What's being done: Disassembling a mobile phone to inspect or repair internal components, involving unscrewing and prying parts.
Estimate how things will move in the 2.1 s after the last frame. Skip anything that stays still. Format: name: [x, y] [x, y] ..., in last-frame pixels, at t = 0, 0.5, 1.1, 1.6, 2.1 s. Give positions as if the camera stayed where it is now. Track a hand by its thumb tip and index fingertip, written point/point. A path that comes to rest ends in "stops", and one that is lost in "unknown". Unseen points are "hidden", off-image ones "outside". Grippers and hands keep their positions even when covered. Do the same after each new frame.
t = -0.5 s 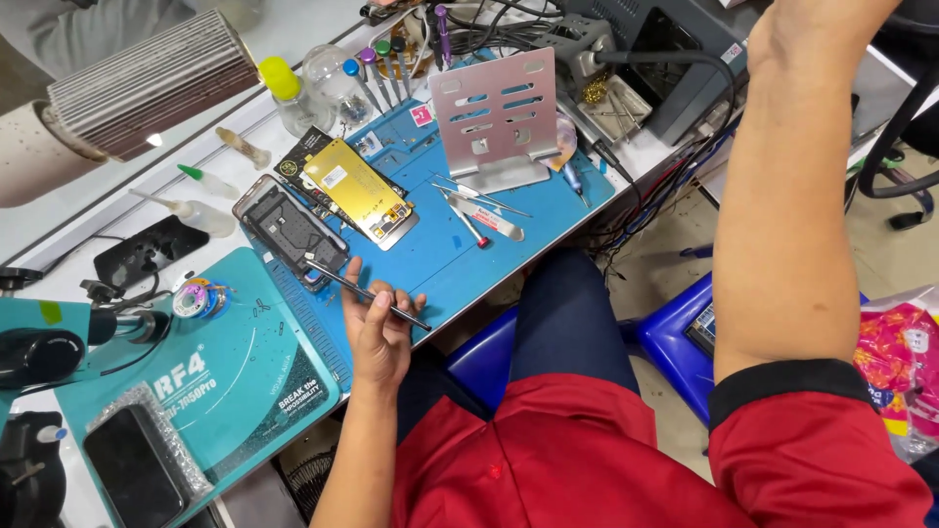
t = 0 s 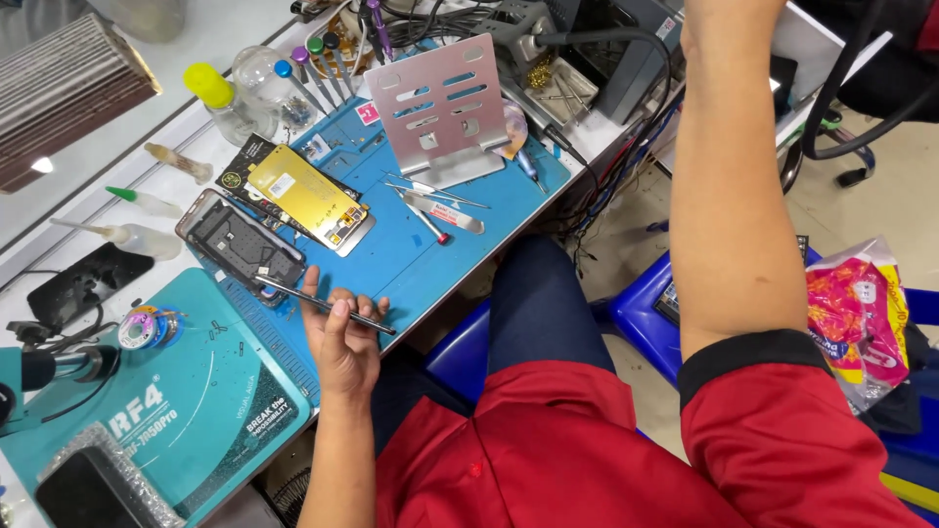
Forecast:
left hand: [343, 301]/[312, 270] [360, 290]/[310, 258] [377, 316]/[318, 294] [377, 314]/[311, 288] [372, 302]/[306, 291]

